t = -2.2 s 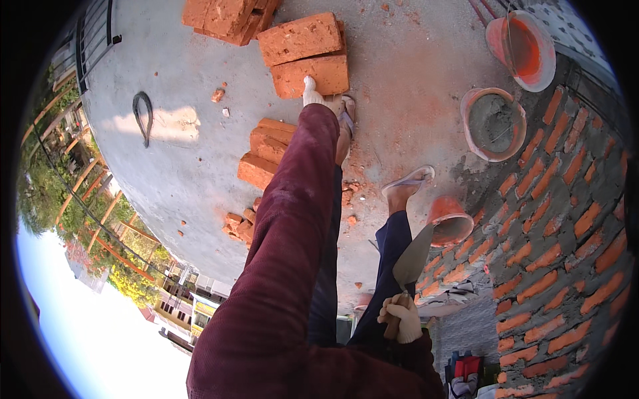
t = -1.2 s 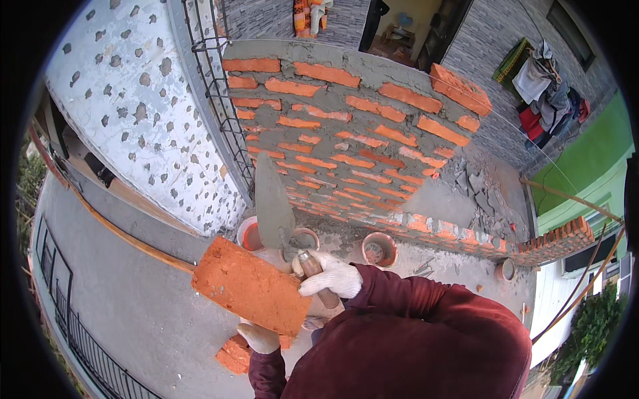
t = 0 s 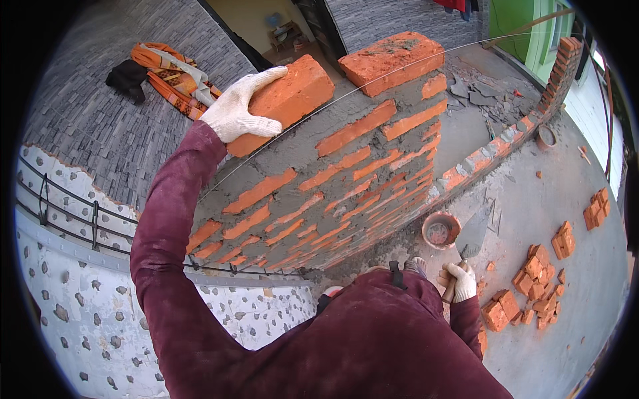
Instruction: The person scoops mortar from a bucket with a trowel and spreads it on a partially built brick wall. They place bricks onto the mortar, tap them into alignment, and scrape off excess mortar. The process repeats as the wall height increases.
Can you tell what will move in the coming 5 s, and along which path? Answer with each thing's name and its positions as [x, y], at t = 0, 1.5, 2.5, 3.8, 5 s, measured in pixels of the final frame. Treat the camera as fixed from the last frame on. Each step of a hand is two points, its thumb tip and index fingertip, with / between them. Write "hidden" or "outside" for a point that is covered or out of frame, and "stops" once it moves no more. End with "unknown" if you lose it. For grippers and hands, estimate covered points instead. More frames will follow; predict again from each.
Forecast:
steel trowel with wooden handle: [469, 244] [334, 20] [287, 73] [264, 78] hidden
orange clay brick: [280, 103] [292, 115] [290, 123] [282, 127] [293, 116]
left hand: [280, 132]/[283, 72] [261, 155]/[270, 110] [257, 158]/[254, 118] [259, 168]/[248, 134] [268, 151]/[260, 121]
right hand: [452, 262]/[451, 260] [337, 42]/[327, 13] [323, 87]/[309, 71] [224, 57]/[221, 60] [188, 9]/[187, 7]

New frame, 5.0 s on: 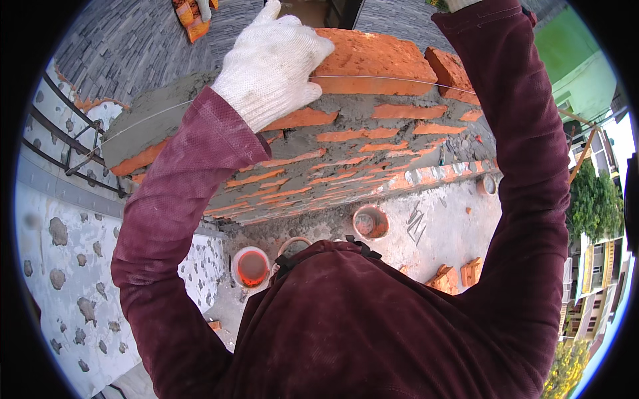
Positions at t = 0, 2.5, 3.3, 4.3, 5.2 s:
steel trowel with wooden handle: hidden hidden [397, 17] [568, 90] [376, 118]
orange clay brick: [367, 64] [361, 64] [367, 65] [347, 70] [347, 65]
left hand: [307, 81]/[322, 45] [296, 84]/[312, 38] [297, 87]/[307, 42] [301, 65]/[300, 33] [367, 50]/[350, 50]

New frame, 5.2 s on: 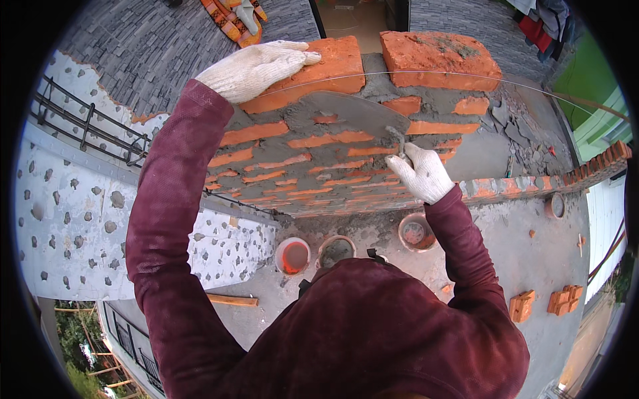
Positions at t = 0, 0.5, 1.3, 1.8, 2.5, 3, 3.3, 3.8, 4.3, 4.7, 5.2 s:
steel trowel with wooden handle: [371, 120] [440, 150] [458, 215] [395, 241] [355, 249] [346, 251] [350, 255] [402, 264] [457, 133] [437, 159] [434, 137]
left hand: [300, 59]/[311, 57] [300, 68]/[302, 60] [294, 236]/[301, 222] [362, 342]/[360, 336] [394, 334]/[384, 331] [391, 333]/[382, 330] [382, 335]/[372, 330] [343, 324]/[341, 323] [371, 321]/[366, 322] [356, 307]/[351, 307] [339, 311]/[335, 310]
right hand: [390, 159]/[404, 162] [434, 189]/[436, 189] [457, 240]/[463, 239] [417, 258]/[423, 252] [359, 251]/[363, 246] [356, 258]/[358, 253] [369, 260]/[369, 255] [441, 269]/[433, 254] [501, 141]/[485, 146] [449, 190]/[453, 177] [460, 169]/[462, 159]

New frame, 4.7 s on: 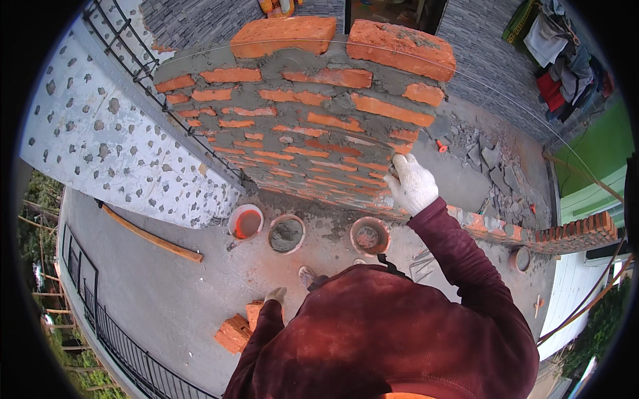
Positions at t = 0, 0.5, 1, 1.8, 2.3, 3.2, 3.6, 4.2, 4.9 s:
steel trowel with wooden handle: [384, 145] [391, 129] [381, 137] [402, 134] [348, 231] [303, 228] [305, 232] [298, 237] [246, 193]
left hand: [286, 288]/[283, 288] [270, 287]/[267, 286] [263, 281]/[262, 280] [297, 312]/[296, 310] [289, 303]/[289, 303] [302, 313]/[292, 309] [303, 317]/[296, 314] [297, 316]/[292, 312] [264, 270]/[261, 269]
right hand: [390, 177]/[397, 166] [409, 164]/[415, 157] [391, 169]/[398, 166] [402, 174]/[409, 166] [356, 251]/[361, 244] [313, 232]/[317, 230] [311, 234]/[316, 231] [308, 246]/[311, 243] [272, 202]/[269, 189]

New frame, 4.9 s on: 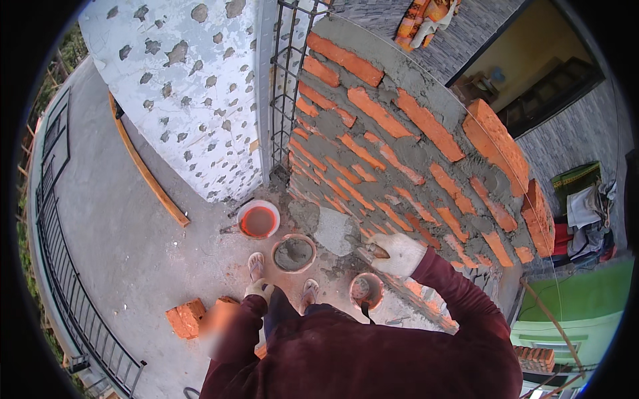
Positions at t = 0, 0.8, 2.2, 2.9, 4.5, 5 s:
steel trowel with wooden handle: [341, 235] [371, 143] [327, 266] [304, 252] [352, 136] [348, 116]
left hand: [273, 288]/[266, 283] [228, 247]/[224, 247] [260, 323]/[253, 306] [265, 333]/[260, 318] [216, 274]/[208, 267] [235, 233]/[235, 229]
right hand: [373, 265]/[369, 246] [376, 183]/[390, 171] [340, 282]/[343, 281] [310, 263]/[311, 262] [366, 144]/[361, 150] [334, 153]/[346, 146]

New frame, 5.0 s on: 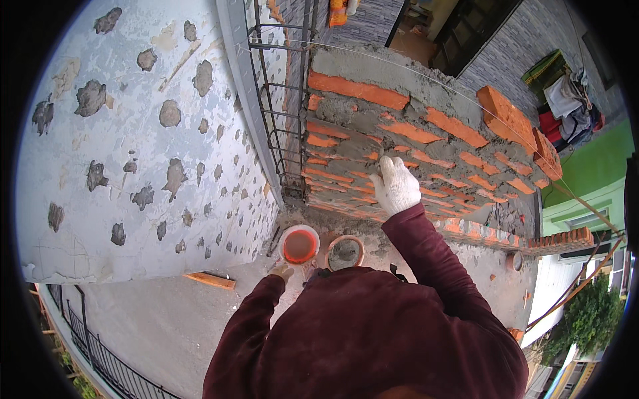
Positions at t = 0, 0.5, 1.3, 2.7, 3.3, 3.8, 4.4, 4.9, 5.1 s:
steel trowel with wooden handle: [371, 135] [388, 124] [388, 113] [450, 205] [390, 251] [392, 238] [387, 274] [368, 278] [352, 285]
orange clay brick: [312, 340] [312, 340] [312, 340] [312, 340] [312, 340] [312, 340] [317, 344] [322, 340] [336, 339]
left hand: [293, 271]/[288, 266] [285, 270]/[282, 269] [282, 259]/[280, 261] [290, 288]/[285, 288] [347, 310]/[338, 307] [342, 344]/[337, 345] [315, 342]/[323, 342] [320, 345]/[318, 340] [334, 350]/[337, 333]
right hand: [375, 176]/[384, 165] [413, 161]/[421, 155] [411, 148]/[418, 144] [443, 237]/[447, 232] [401, 266]/[400, 261] [401, 260]/[404, 253] [406, 285]/[406, 281] [388, 293]/[387, 289] [376, 306]/[370, 299]

